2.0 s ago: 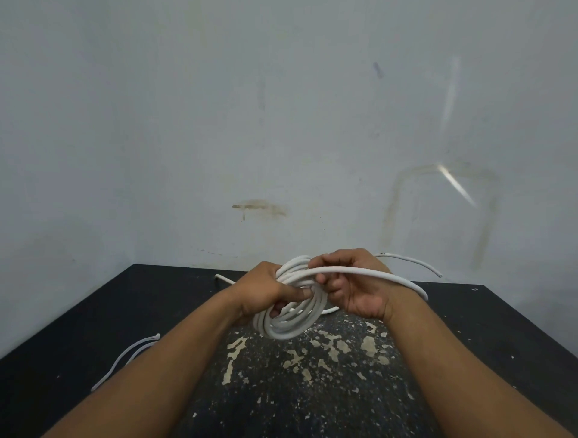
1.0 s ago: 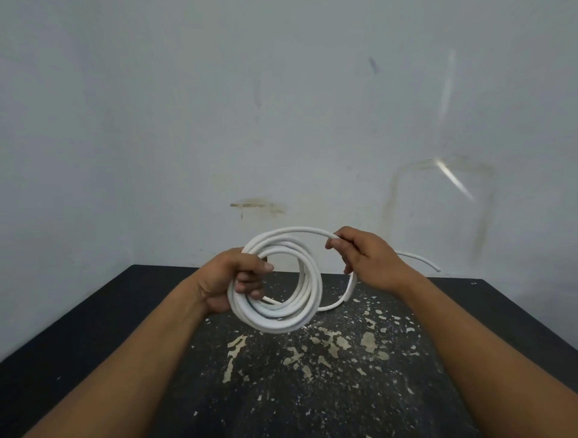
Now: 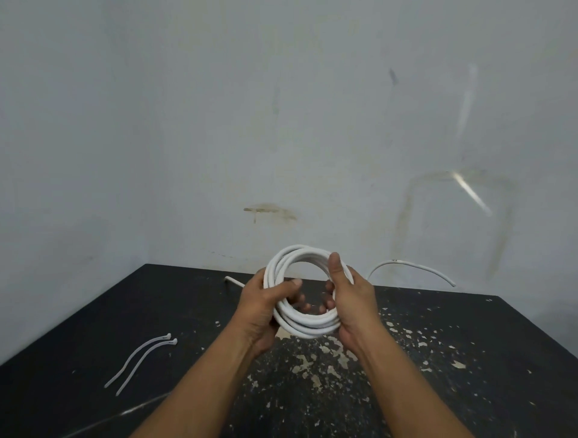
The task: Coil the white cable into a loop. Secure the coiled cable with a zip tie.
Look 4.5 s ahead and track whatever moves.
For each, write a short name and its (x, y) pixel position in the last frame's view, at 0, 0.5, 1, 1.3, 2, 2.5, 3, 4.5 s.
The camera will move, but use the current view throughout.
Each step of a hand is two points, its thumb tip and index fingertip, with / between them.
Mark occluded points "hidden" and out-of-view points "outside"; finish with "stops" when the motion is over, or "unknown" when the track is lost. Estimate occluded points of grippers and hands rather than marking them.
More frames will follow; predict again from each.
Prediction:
long coiled white cable: (307, 292) (303, 297) (290, 324) (280, 330) (242, 337) (247, 334) (249, 333) (275, 338)
white zip tie: (141, 359) (141, 359) (141, 359) (141, 359) (141, 359) (176, 341) (208, 323) (272, 327)
left hand: (304, 285)/(296, 270) (301, 295)/(300, 267) (286, 299)/(285, 299) (266, 316)/(265, 310) (232, 314)/(233, 327) (166, 347)/(173, 344) (210, 293)/(212, 290) (280, 303)/(277, 291)
right hand: (334, 252)/(324, 266) (323, 255)/(319, 257) (297, 281)/(292, 279) (282, 290)/(281, 286) (251, 297)/(248, 304) (259, 295)/(259, 303) (261, 291)/(257, 295) (290, 295)/(283, 292)

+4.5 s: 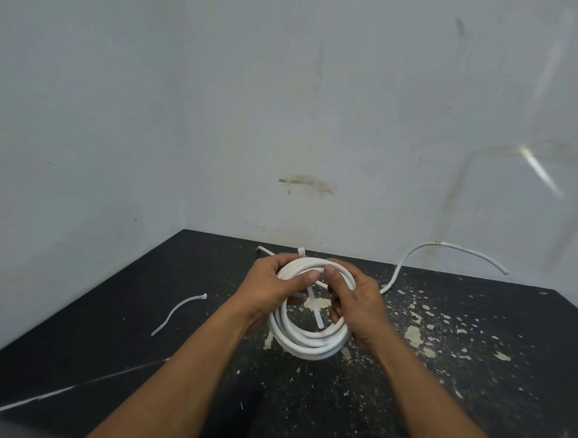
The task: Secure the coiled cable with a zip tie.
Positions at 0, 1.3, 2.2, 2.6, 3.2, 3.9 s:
long coiled white cable: (311, 308) (301, 313) (303, 318) stops
white zip tie: (312, 296) (306, 290) (297, 273) (320, 267) (318, 264) (315, 265)
left hand: (318, 274)/(313, 263) (308, 267)/(304, 264) (301, 267)/(305, 263) (320, 284)/(318, 263) (326, 292)/(313, 249) (325, 297)/(321, 261)
right hand: (328, 267)/(320, 264) (314, 294)/(303, 268) (308, 291)/(300, 286) (319, 268)/(317, 264) (319, 266)/(321, 256) (321, 272)/(318, 267)

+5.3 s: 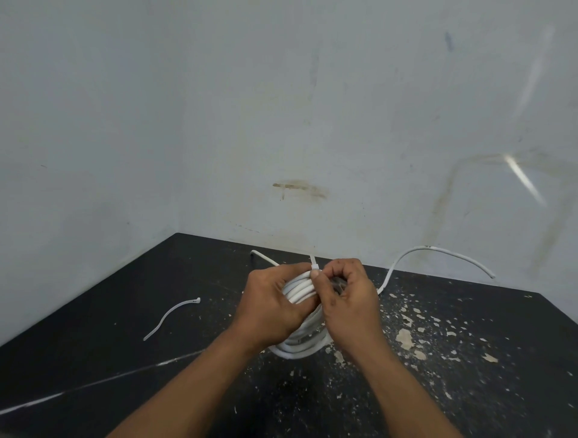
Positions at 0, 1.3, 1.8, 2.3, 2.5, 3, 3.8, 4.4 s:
long coiled white cable: (303, 314) (314, 325) (309, 306) (309, 292) (310, 277) (303, 268) (297, 276) (288, 265)
white zip tie: (314, 267) (316, 278) (295, 257) (302, 245) (311, 231) (299, 225) (304, 237) (307, 246)
left hand: (321, 291)/(319, 265) (318, 304)/(312, 275) (302, 273)/(296, 252) (302, 287)/(291, 262) (297, 281)/(290, 261) (293, 270)/(282, 262) (319, 288)/(311, 268) (284, 271)/(285, 273)
right hand: (314, 270)/(320, 278) (311, 250)/(308, 269) (311, 284)/(303, 261) (314, 266)/(311, 246) (321, 253)/(321, 232) (312, 232)/(319, 222) (311, 222)/(301, 245) (299, 265)/(306, 271)

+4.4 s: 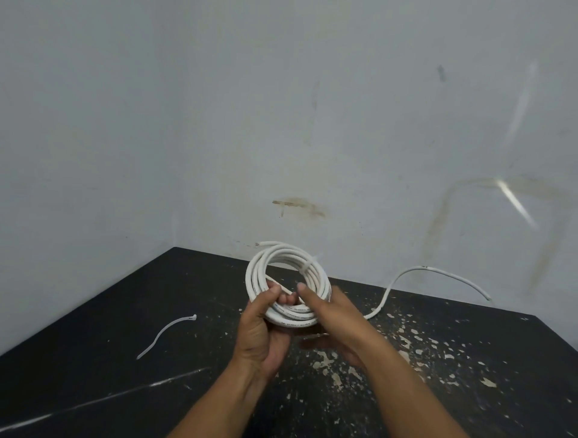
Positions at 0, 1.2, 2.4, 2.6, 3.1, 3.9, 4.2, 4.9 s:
long coiled white cable: (287, 284) (267, 298) (207, 271) stops
white zip tie: (307, 266) (271, 262) (206, 249) stops
left hand: (284, 290)/(285, 292) (241, 293)/(242, 267) (193, 255)/(186, 262) (198, 254)/(185, 247) (206, 281)/(200, 252) (204, 288)/(194, 272) (202, 285)/(192, 272) (211, 282)/(202, 278)
right hand: (299, 285)/(305, 290) (280, 286)/(293, 273) (219, 259)/(225, 264) (215, 261)/(230, 258) (204, 281)/(218, 252) (210, 283)/(217, 254) (212, 282)/(218, 255) (208, 284)/(232, 257)

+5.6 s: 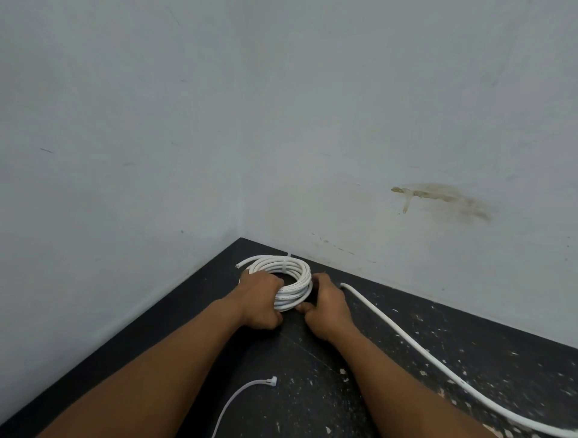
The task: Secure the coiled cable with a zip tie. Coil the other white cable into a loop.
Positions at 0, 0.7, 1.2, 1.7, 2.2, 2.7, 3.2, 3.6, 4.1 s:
white zip tie: (287, 262) (286, 260) (287, 260) (294, 261) (304, 278) hidden hidden hidden hidden
short white cable: (492, 405) (492, 405) (492, 405) (492, 405) (492, 405) (492, 405) outside outside outside
left hand: (279, 313)/(273, 302) (294, 309)/(292, 273) (278, 315)/(278, 262) (314, 314)/(313, 282) (448, 369)/(441, 353) (554, 436)/(528, 386) outside outside outside
right hand: (303, 309)/(310, 283) (292, 271)/(305, 269) (302, 271)/(307, 259) (345, 290)/(339, 285) (516, 377)/(510, 379) outside outside outside outside

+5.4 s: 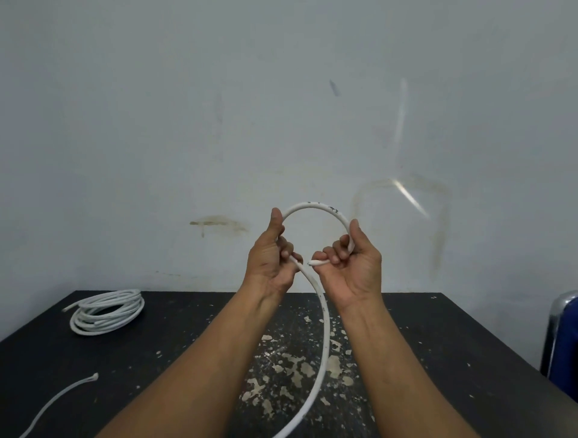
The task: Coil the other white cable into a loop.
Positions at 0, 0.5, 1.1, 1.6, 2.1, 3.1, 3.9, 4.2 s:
short white cable: (323, 303) (292, 298) (279, 304) (276, 303) (269, 300) (254, 298) (249, 290) (235, 286)
left hand: (280, 211)/(284, 231) (274, 199)/(254, 224) (306, 251)/(300, 251) (284, 254)/(286, 267) (282, 239)/(290, 255) (277, 215)/(274, 239) (235, 202)/(249, 227) (209, 206)/(217, 230)
right hand: (347, 221)/(345, 243) (337, 229)/(315, 236) (333, 228)/(319, 253) (319, 255)/(323, 236) (310, 214)/(320, 241) (306, 206)/(294, 244) (264, 338)/(261, 331) (275, 337)/(277, 355)

